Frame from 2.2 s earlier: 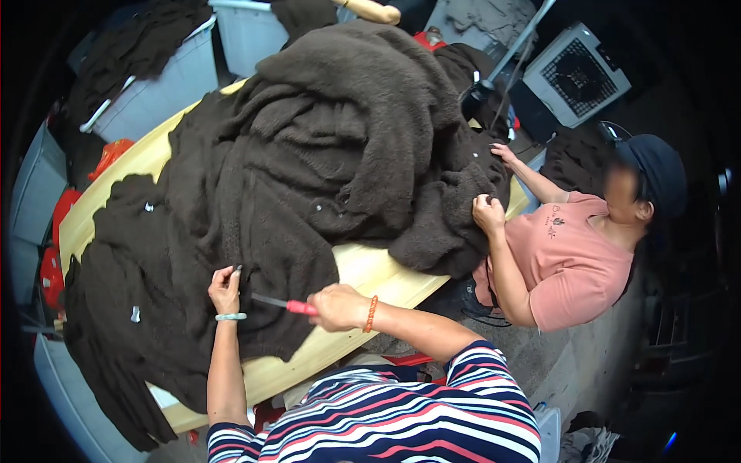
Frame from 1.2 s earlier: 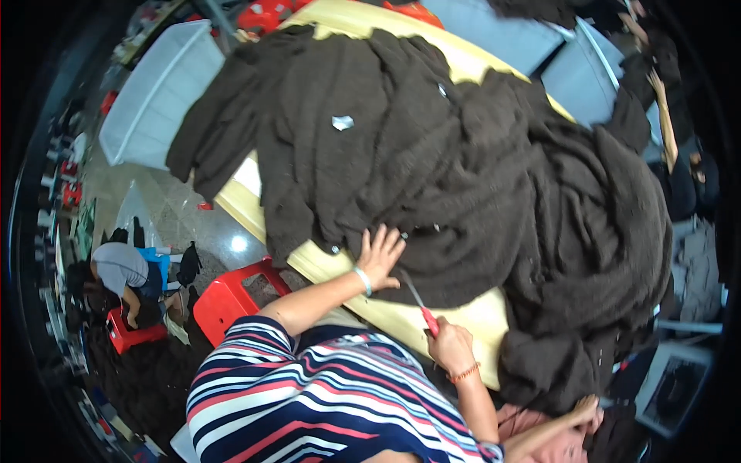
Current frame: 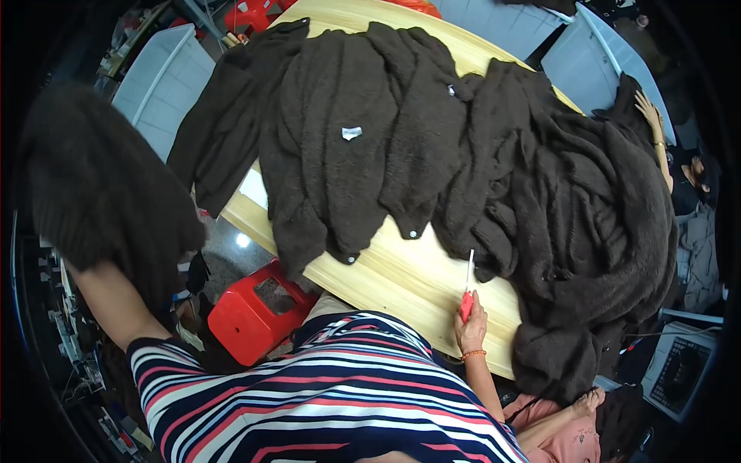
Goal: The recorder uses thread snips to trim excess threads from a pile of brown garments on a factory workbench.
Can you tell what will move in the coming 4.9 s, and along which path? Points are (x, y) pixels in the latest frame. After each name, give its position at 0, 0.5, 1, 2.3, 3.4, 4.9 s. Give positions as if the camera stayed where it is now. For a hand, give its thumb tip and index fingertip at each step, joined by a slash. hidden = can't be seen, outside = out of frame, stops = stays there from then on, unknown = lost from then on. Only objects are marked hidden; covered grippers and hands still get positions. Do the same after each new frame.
red-handled trimming tool with hose: (467, 297) (469, 288) (457, 282) (478, 244) (586, 216) (484, 276)
brown knit cardigan: (106, 185) (226, 113) stops
brown knit cardigan: (423, 133) (423, 133) (425, 139) (444, 171) (496, 192) (491, 183)
left hand: (64, 117)/(72, 73) (376, 137)/(370, 95) (406, 178)/(408, 166) (410, 264)/(407, 244) (417, 295)/(426, 276) (446, 211)/(440, 203)
right hand: (458, 312)/(475, 291) (456, 293)/(467, 284) (449, 293)/(459, 285) (469, 262)/(477, 255) (569, 226)/(572, 229) (487, 294)/(499, 289)

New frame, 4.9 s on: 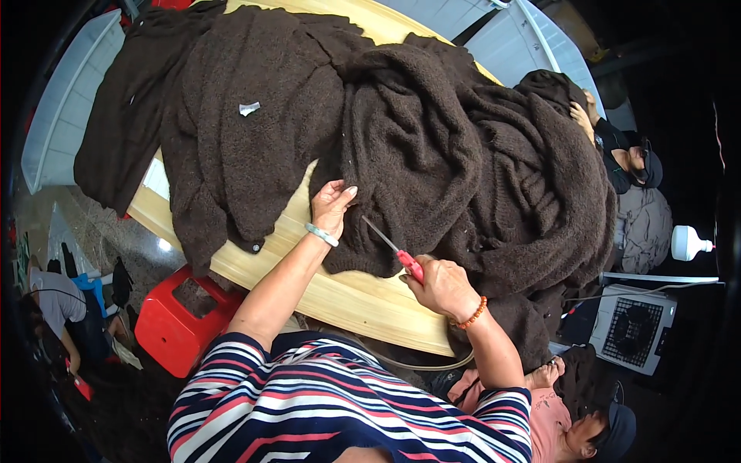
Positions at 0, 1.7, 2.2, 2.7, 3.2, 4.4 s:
red-handled trimming tool with hose: (402, 255) (416, 262) (416, 212) (415, 252) (409, 249) (408, 248)
left hand: (354, 189)/(347, 181) (379, 219)/(387, 211) (389, 229)/(397, 218) (375, 192)/(380, 187) (371, 202)/(377, 200) (368, 187)/(375, 181)
right hand: (407, 274)/(420, 267) (413, 278)/(424, 267) (399, 233)/(409, 219) (406, 271)/(416, 264) (404, 266)/(417, 259) (400, 268)/(412, 264)

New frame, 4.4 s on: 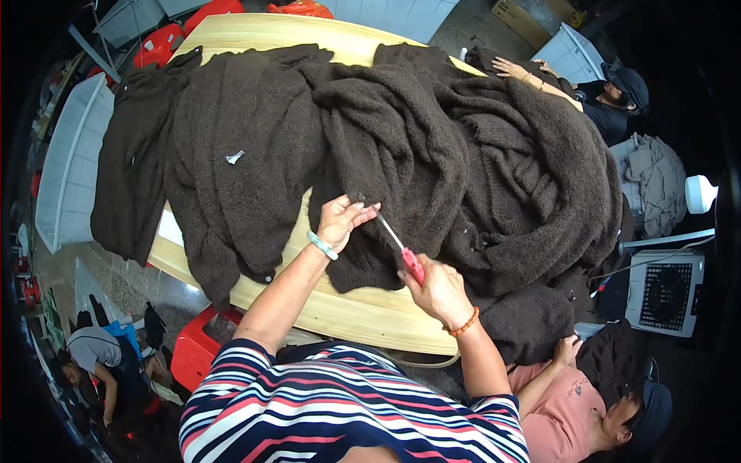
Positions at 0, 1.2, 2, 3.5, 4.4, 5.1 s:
red-handled trimming tool with hose: (408, 255) (404, 275) (427, 281) (401, 268) (385, 249) (371, 222)
left hand: (362, 203)/(368, 196) (354, 207)/(359, 200) (364, 205)/(373, 203) (329, 192)/(333, 186) (328, 190)/(332, 185) (341, 181)/(341, 181)
right hand: (402, 275)/(414, 269) (403, 294)/(414, 283) (427, 300)/(436, 295) (408, 290)/(415, 281) (391, 270)/(402, 261) (378, 244)/(389, 236)

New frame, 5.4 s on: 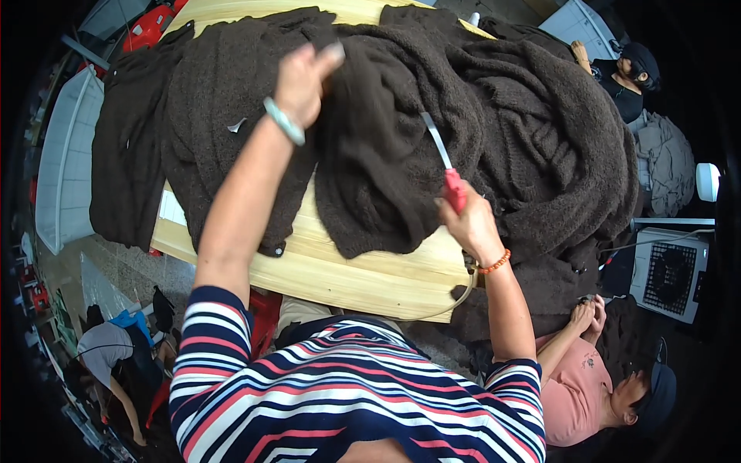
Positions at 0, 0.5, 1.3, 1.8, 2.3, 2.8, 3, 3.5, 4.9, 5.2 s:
red-handled trimming tool with hose: (452, 177) (448, 195) (500, 109) (492, 265) (424, 294) (458, 267) (510, 253) (445, 291) (428, 285) (445, 289)
brown knit cardigan: (391, 137) (385, 138) (358, 103) (393, 150) (386, 152) (412, 144) (494, 174) (399, 133) (403, 139) (405, 137)
left hand: (336, 53)/(338, 48) (336, 225)/(310, 200) (291, 133)/(281, 66) (403, 244)/(414, 227) (385, 233)/(399, 223) (436, 233)/(432, 232) (530, 124)/(535, 145) (420, 179)/(420, 181) (403, 233)/(439, 200) (420, 199)/(427, 193)
right hand: (441, 201)/(451, 194) (434, 216)/(447, 203) (459, 138)/(465, 124) (477, 280)/(482, 276) (428, 313)/(435, 308) (431, 283)/(453, 269) (478, 262)/(496, 255) (445, 305)/(453, 300) (424, 303)/(433, 301) (439, 307)/(446, 305)

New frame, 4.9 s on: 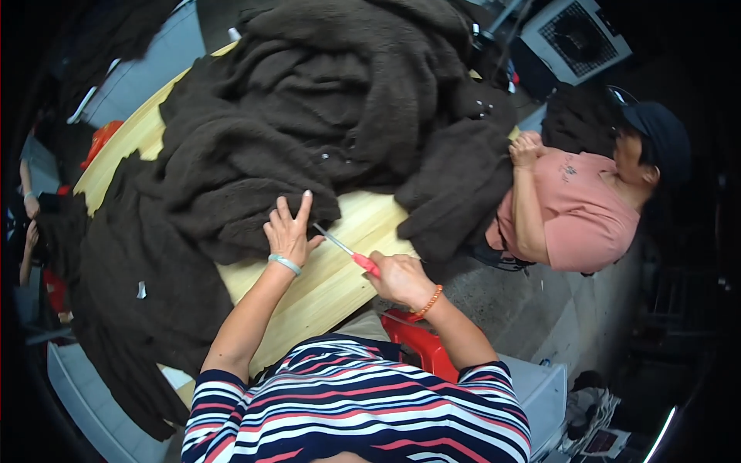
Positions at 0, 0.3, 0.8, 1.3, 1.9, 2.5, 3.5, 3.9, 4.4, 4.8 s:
red-handled trimming tool with hose: (359, 258) (371, 249) (353, 245) (349, 247) (360, 265) (394, 268) (474, 186) (503, 179) (505, 79) (448, 40)
brown knit cardigan: (249, 179) (242, 180) (244, 187) (243, 187) (242, 182) (240, 182) (460, 130) (477, 123) stops
pile of brown garments: (347, 87) (347, 87) (347, 87) (347, 87) (347, 87) (347, 87) (347, 87) (347, 87) (347, 87) (376, 52)
left hand: (313, 238)/(306, 192) (293, 207)/(294, 197) (289, 220)/(292, 210) (294, 228)/(298, 220) (280, 229)/(283, 219) (302, 225)/(319, 192) (582, 73)/(577, 58) (462, 134)/(452, 80) (245, 126)/(246, 132) (248, 101)/(250, 122)
right hand: (369, 274)/(376, 265) (379, 266)/(386, 258) (366, 261)/(374, 253) (364, 262)/(372, 257) (372, 283)/(379, 276) (403, 282)/(410, 276) (467, 200)/(464, 195) (493, 189)/(501, 181) (492, 86)/(494, 83) (443, 46)/(447, 50)

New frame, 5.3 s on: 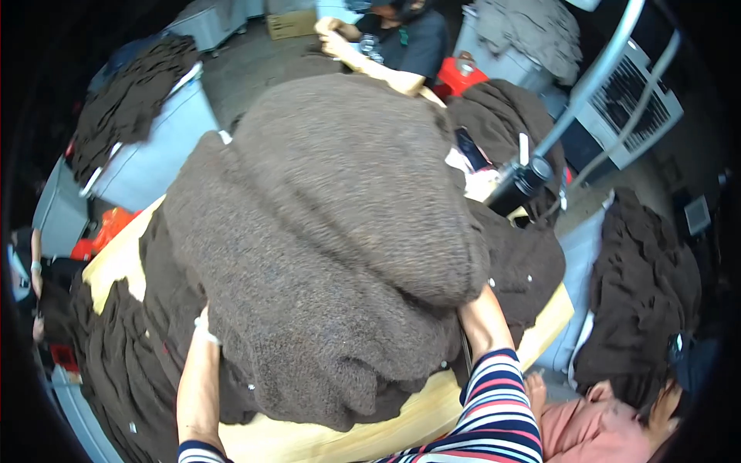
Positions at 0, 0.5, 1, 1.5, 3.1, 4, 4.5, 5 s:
pile of brown garments: (336, 243) (272, 294) (194, 345) (154, 395) outside outside (162, 404) outside
brown knit garment: hidden hidden hidden (343, 234) (71, 390) hidden hidden hidden
left hand: (211, 286)/(222, 283) (185, 356)/(195, 351) (158, 443)/(165, 435) unknown
right hand: (407, 185)/(410, 188) (187, 304)/(195, 301) (161, 389)/(169, 385) (214, 354)/(223, 350) (383, 392)/(388, 397) (181, 349)/(192, 316) (235, 370)/(203, 347) (245, 372)/(220, 360)

